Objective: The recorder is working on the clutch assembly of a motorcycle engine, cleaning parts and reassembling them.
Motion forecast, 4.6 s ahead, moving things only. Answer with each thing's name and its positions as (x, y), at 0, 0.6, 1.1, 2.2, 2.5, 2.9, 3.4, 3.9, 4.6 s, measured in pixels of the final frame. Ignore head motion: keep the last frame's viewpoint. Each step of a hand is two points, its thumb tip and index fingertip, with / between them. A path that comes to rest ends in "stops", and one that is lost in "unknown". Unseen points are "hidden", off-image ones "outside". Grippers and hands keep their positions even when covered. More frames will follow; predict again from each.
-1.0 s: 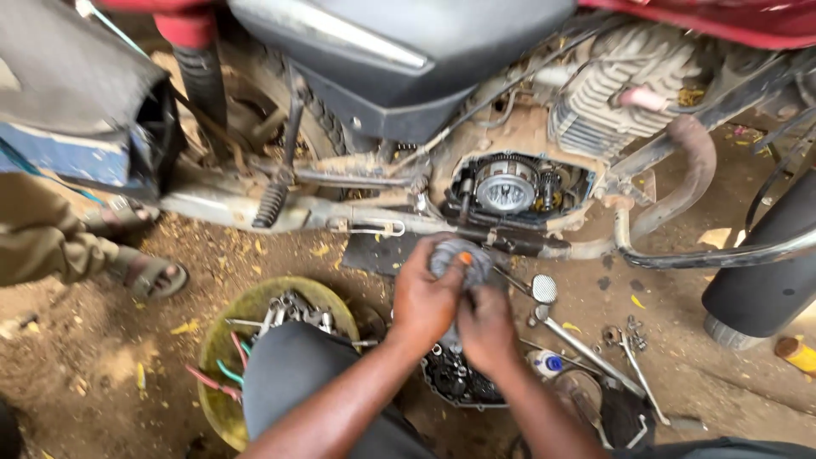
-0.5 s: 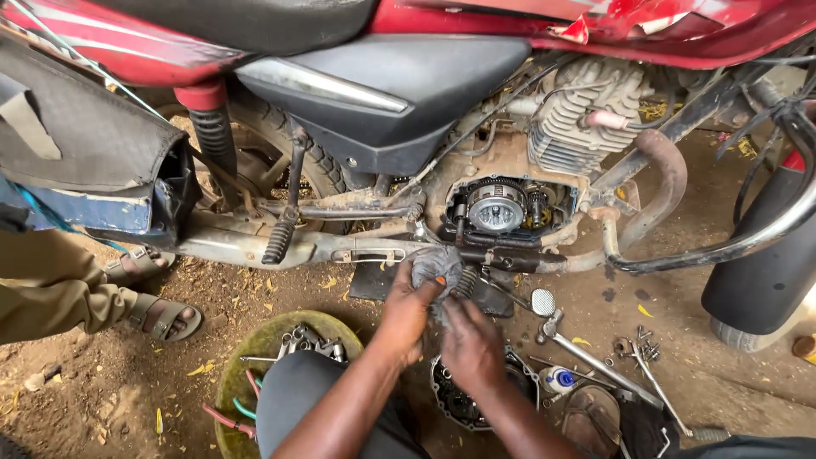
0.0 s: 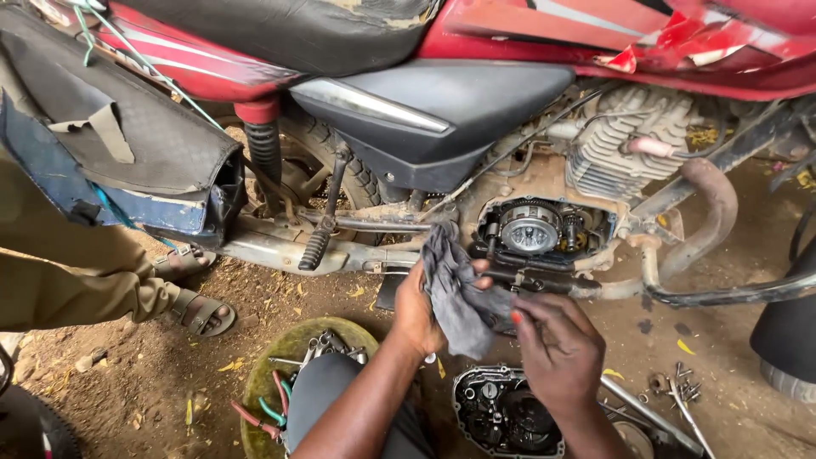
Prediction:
grey cloth rag: (455, 293) (465, 302) (478, 306) (474, 289) (474, 281) (465, 282) (462, 276) (467, 273) (468, 272)
left hand: (430, 250)/(468, 242) (449, 265)/(489, 267) (456, 274)/(460, 264) (472, 287)/(456, 279) (473, 282)/(460, 271) (460, 269)/(448, 255) (459, 267)/(448, 255) (462, 268)/(452, 263) (464, 270)/(453, 256)
right hand: (503, 322)/(507, 306) (479, 319)/(483, 298) (489, 305)/(496, 294) (477, 305)/(476, 297) (483, 297)/(481, 294) (500, 282)/(497, 281) (527, 253)/(523, 254) (526, 250)/(521, 250) (527, 249)/(515, 253)

